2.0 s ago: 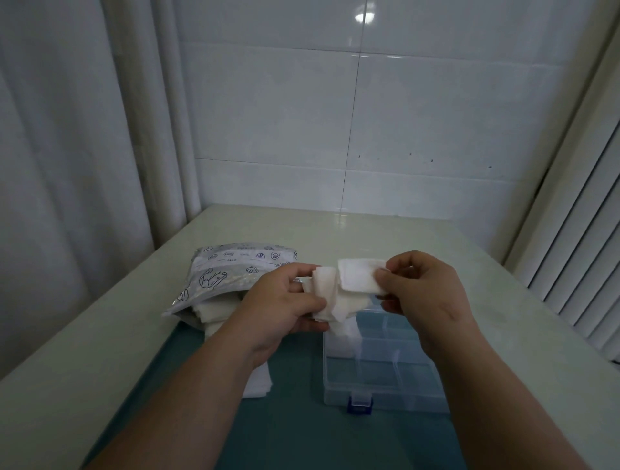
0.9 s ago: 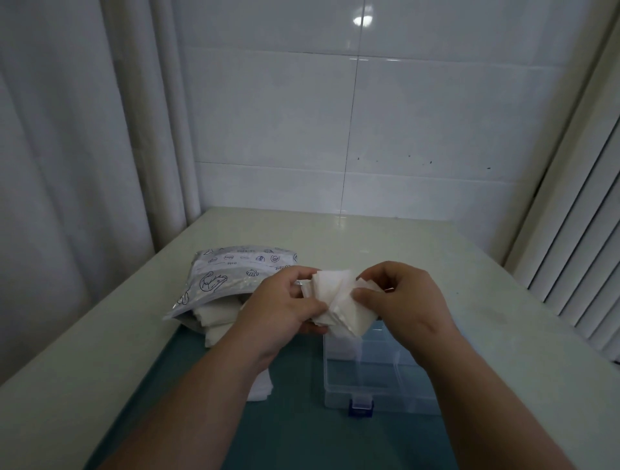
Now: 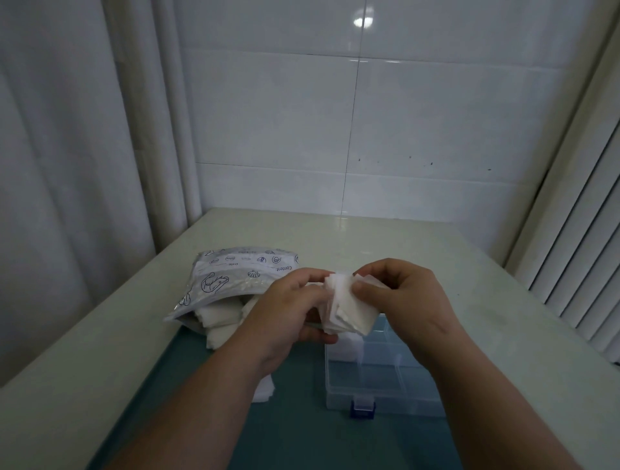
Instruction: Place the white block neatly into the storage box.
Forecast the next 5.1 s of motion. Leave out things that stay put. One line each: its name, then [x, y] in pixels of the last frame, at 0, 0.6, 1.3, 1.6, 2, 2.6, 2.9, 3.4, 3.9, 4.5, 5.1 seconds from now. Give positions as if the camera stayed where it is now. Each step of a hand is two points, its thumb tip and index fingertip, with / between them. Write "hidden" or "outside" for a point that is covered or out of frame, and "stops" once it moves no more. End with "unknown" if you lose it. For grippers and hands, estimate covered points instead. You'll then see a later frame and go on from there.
stack of white cotton pads: [349, 304] [345, 309] [336, 298] [335, 311] [336, 306] [332, 305] [332, 306] [333, 323] [341, 318] [367, 290] [384, 324]
left hand: [331, 293]/[340, 282] [340, 298]/[344, 284] [327, 321]/[328, 292] [330, 322]/[337, 285] [332, 322]/[333, 287] [323, 309]/[327, 285] [318, 314]/[326, 285] [329, 285]/[334, 293] [331, 282]/[333, 288] [357, 283]/[339, 268] [368, 307]/[376, 306]
right hand: [354, 279]/[355, 275] [348, 288]/[350, 269] [340, 311]/[345, 277] [340, 324]/[347, 295] [353, 276]/[352, 287] [345, 284]/[352, 290] [341, 299]/[353, 274] [341, 321]/[350, 300] [350, 314]/[360, 306] [374, 289]/[389, 290] [385, 317]/[385, 317]

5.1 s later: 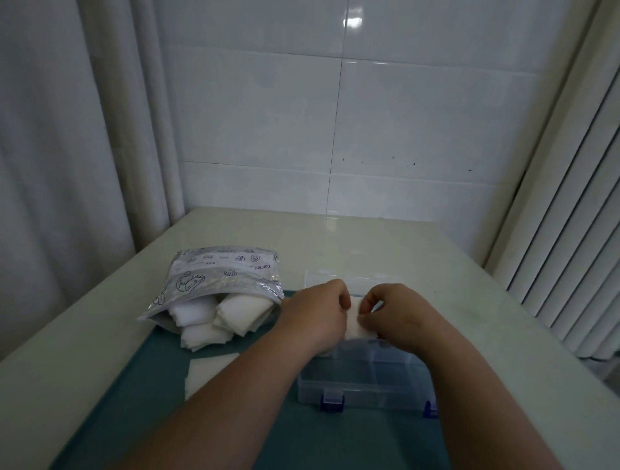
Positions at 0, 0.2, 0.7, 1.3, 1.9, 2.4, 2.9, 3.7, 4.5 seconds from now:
stack of white cotton pads: [356, 321] [355, 324] [354, 333] [350, 332] [346, 343] stops
stack of white cotton pads: [208, 373] [208, 373] [208, 373] [208, 373] [208, 373] [208, 373] [208, 373] [208, 373] [217, 392]
stack of white cotton pads: hidden hidden hidden hidden hidden hidden hidden [230, 290] [235, 271]
left hand: [343, 305]/[350, 304] [339, 310]/[352, 309] [352, 333]/[349, 318] [353, 329]/[342, 312] [313, 298]/[326, 291] [258, 301]/[247, 300] [251, 313]/[251, 293] [221, 291]/[226, 281] [220, 272]/[225, 263]
right hand: [360, 315]/[359, 315] [359, 324]/[358, 322] [357, 333]/[351, 319] [355, 333]/[351, 321] [341, 302]/[337, 295] [324, 304]/[321, 298] [321, 308]/[317, 304] [294, 319]/[291, 321] [219, 402]/[226, 364]

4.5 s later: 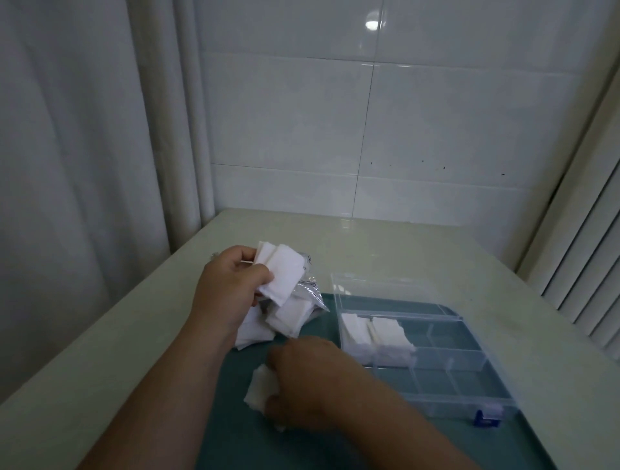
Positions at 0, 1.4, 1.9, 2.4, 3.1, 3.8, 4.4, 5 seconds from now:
stack of white cotton pads: [263, 390] [346, 297] [346, 299] [344, 299] [428, 298] [438, 337] [431, 344] [429, 343]
left hand: [264, 273]/[270, 265] [319, 294]/[326, 288] [319, 296]/[327, 286] [326, 294]/[330, 286] [396, 291]/[392, 288] [415, 324]/[412, 317] [400, 325]/[413, 316] [422, 330]/[413, 322]
right hand: [265, 399]/[268, 363] [346, 287]/[351, 275] [343, 294]/[357, 291] [346, 304]/[356, 291] [414, 297]/[423, 297] [428, 338]/[427, 328] [429, 346]/[427, 330] [427, 350]/[427, 328]

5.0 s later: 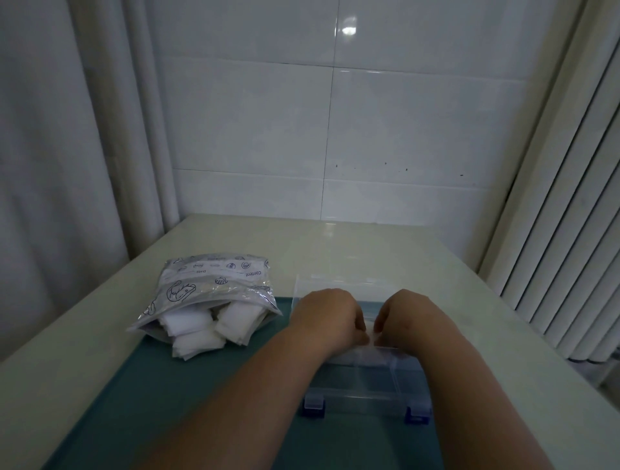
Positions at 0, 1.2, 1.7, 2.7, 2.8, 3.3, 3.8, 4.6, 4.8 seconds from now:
stack of white cotton pads: hidden hidden hidden hidden hidden [240, 294] [281, 306] [305, 307] [304, 307]
left hand: [373, 330]/[366, 323] [263, 315]/[240, 309] [236, 321]/[239, 299] [230, 307]/[233, 292] [235, 304]/[235, 297] [237, 300]/[221, 308] [273, 323]/[271, 305] [205, 318]/[224, 321] [200, 325]/[213, 313]
right hand: [381, 349]/[384, 327] [312, 307]/[309, 296] [311, 307]/[310, 296] [308, 307]/[309, 296] [308, 307]/[309, 296] [309, 305]/[308, 295] [289, 301]/[294, 284] [302, 312]/[313, 286] [302, 310]/[311, 288]

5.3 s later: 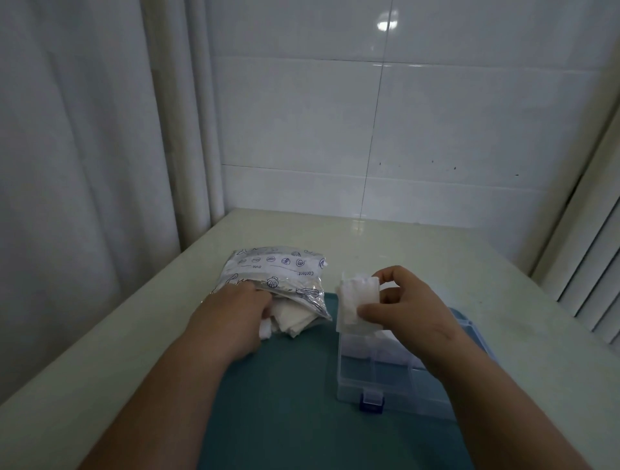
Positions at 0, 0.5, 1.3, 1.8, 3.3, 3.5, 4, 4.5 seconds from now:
stack of white cotton pads: [359, 304] [359, 303] [353, 293] [363, 288] [360, 325] [360, 326] [358, 322] [360, 298]
left hand: [257, 326]/[267, 306] [266, 303]/[262, 299] [324, 280]/[326, 253] [338, 287]/[347, 256] [339, 285]/[352, 295] [339, 286]/[349, 297] [342, 277]/[353, 295] [348, 290]/[333, 268]
right hand: [356, 308]/[366, 284] [357, 306]/[369, 284] [361, 301]/[354, 281] [362, 292]/[370, 278] [349, 331]/[359, 305] [347, 335]/[357, 309] [352, 332]/[364, 304] [362, 308]/[374, 297]

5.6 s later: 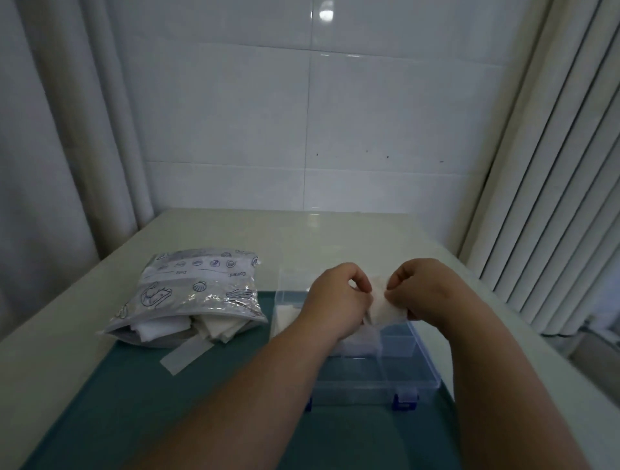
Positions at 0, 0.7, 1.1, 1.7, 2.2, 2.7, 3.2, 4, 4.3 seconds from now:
stack of white cotton pads: [385, 304] [398, 327] [397, 335] [396, 336] [392, 332] stops
left hand: [364, 293]/[371, 291] [380, 309]/[383, 297] [387, 327]/[375, 307] [386, 331]/[368, 313] [349, 292]/[353, 281] [280, 287]/[284, 274] [186, 283]/[204, 272] [149, 271]/[151, 294] [138, 269]/[133, 264]
right hand: [388, 290]/[387, 293] [399, 313]/[409, 311] [396, 326]/[408, 318] [397, 328]/[396, 314] [381, 296]/[367, 287] [320, 290]/[305, 281] [255, 286]/[255, 277] [254, 319]/[252, 316] [227, 302]/[242, 288]

